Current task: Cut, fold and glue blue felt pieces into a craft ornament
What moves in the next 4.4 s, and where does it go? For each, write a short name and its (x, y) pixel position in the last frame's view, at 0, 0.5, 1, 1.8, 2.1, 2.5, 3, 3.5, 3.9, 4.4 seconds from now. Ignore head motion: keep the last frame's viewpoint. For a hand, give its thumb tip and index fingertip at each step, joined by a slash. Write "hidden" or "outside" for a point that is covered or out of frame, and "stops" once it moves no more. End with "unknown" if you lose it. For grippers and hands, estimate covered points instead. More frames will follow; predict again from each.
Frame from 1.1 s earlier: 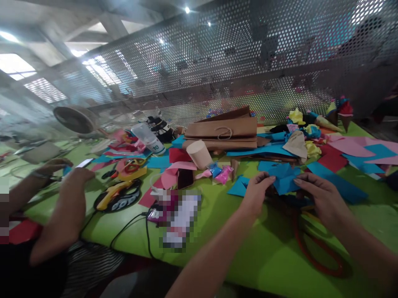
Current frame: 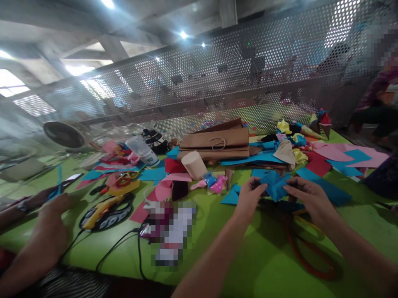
blue folded square piece: (275, 185) (275, 186) (280, 192) (271, 253) (267, 255) (267, 253) (265, 256) (263, 250) (263, 248) (264, 247)
left hand: (270, 184)/(263, 182) (273, 186)/(270, 183) (279, 191)/(278, 189) (260, 259)/(266, 253) (261, 268)/(266, 256) (257, 262)/(266, 257) (258, 274)/(265, 263) (258, 255)/(254, 254) (256, 249)/(253, 252) (256, 254)/(256, 252)
right hand: (283, 186)/(283, 185) (282, 187)/(284, 184) (282, 190)/(284, 192) (293, 258)/(277, 247) (284, 271)/(275, 261) (285, 269)/(279, 265) (280, 281)/(270, 269) (275, 259)/(272, 260) (275, 252)/(272, 249) (273, 260)/(273, 257)

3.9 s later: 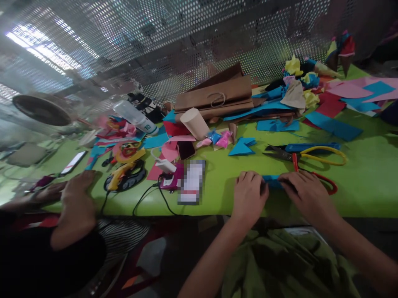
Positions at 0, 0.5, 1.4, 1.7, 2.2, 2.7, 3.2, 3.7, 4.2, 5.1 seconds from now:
blue folded square piece: (272, 182) (272, 181) (277, 181) (278, 185) (273, 192) (278, 191) (293, 175) (311, 162) (321, 158) (322, 152)
left hand: (265, 184)/(263, 186) (265, 187)/(265, 186) (263, 187)/(272, 169) (264, 185)/(272, 185) (264, 200)/(269, 196) (261, 196)/(263, 179) (282, 175)/(280, 172) (302, 162)/(299, 155) (306, 156)/(308, 152) (317, 149)/(312, 152)
right hand: (283, 183)/(280, 182) (281, 188)/(281, 187) (287, 181)/(280, 173) (297, 194)/(282, 183) (289, 195)/(282, 193) (296, 189)/(289, 191) (322, 168)/(312, 159) (325, 161)/(319, 152) (333, 153)/(330, 153) (346, 139)/(328, 141)

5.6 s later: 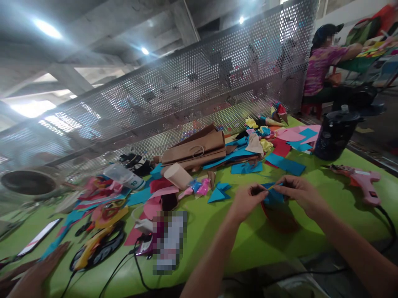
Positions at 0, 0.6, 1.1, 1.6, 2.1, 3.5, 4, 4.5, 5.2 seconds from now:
blue folded square piece: (273, 195) (271, 194) (268, 190) (269, 187) (263, 182) (263, 183) (263, 181) (263, 181) (262, 185)
left hand: (270, 193)/(269, 194) (268, 195)/(267, 192) (259, 195)/(259, 189) (262, 186)/(262, 188) (256, 182)/(256, 184) (255, 184)/(259, 177) (256, 185)/(260, 175) (257, 183)/(260, 176) (258, 185)/(259, 182)
right hand: (273, 186)/(276, 190) (272, 180)/(277, 189) (271, 177)/(274, 183) (270, 177)/(271, 182) (273, 177)/(273, 180) (261, 182)/(259, 181) (261, 182)/(260, 182) (261, 182)/(260, 183) (263, 182)/(265, 171)

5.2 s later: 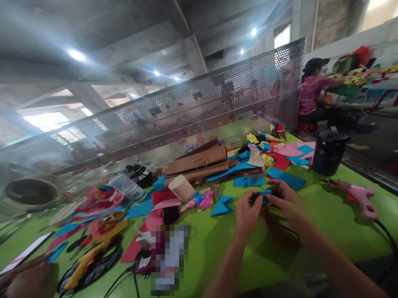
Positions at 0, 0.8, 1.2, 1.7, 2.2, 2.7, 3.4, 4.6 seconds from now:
right hand: (265, 193)/(267, 184) (266, 196)/(263, 191) (265, 195)/(262, 192) (266, 194)/(265, 194) (266, 193)/(266, 190) (266, 192)/(270, 196) (269, 190)/(270, 195) (264, 196)/(266, 193)

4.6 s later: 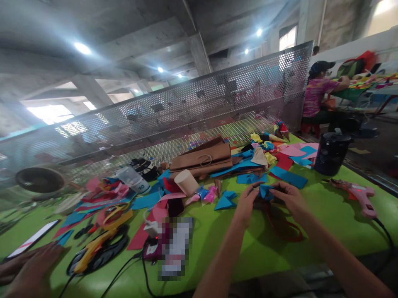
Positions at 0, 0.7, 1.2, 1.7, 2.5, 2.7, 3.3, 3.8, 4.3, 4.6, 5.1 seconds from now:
blue folded square piece: (266, 192) (250, 194) (244, 180) hidden hidden hidden hidden hidden hidden hidden hidden
blue folded pointed piece: (225, 201) (225, 201) (228, 199) (232, 195) (232, 184) (234, 177) stops
left hand: (261, 188)/(262, 184) (252, 201)/(248, 185) (219, 202)/(217, 198) (221, 202)/(222, 200) (225, 186)/(224, 177) (229, 181)/(228, 172) (228, 181)/(231, 181) stops
right hand: (268, 191)/(269, 189) (249, 186)/(253, 189) (239, 181)/(242, 179) (230, 191)/(234, 189) (229, 177)/(231, 174) (231, 177)/(235, 177) (232, 175)/(233, 173) (231, 176)/(231, 173) (232, 173)/(235, 173) stops

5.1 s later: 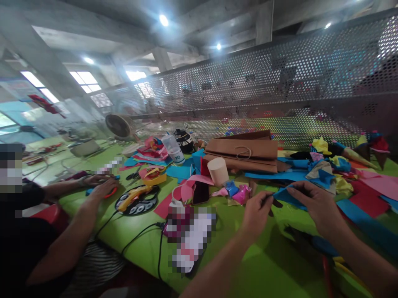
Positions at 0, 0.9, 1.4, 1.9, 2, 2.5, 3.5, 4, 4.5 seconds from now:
blue folded pointed piece: (288, 195) (286, 196) (286, 197) (282, 200) (281, 201) (280, 202) (266, 196) (274, 201) (288, 209)
red-handled scissors: (326, 272) (326, 272) (326, 272) (326, 272) (326, 272) (326, 272) outside (385, 252) (364, 231)
left hand: (275, 197)/(278, 197) (272, 195)/(272, 194) (272, 194)/(270, 194) (273, 194)/(272, 194) (271, 193)/(271, 195) (271, 193)/(270, 197) (257, 184)/(254, 185) (264, 189)/(262, 188) (279, 199)/(277, 201)
right hand: (288, 187)/(289, 189) (289, 189)/(290, 188) (288, 189)/(290, 190) (286, 194)/(288, 194) (285, 195)/(288, 195) (284, 194)/(285, 195) outside/(333, 259) outside/(377, 225) (353, 222)/(344, 212)

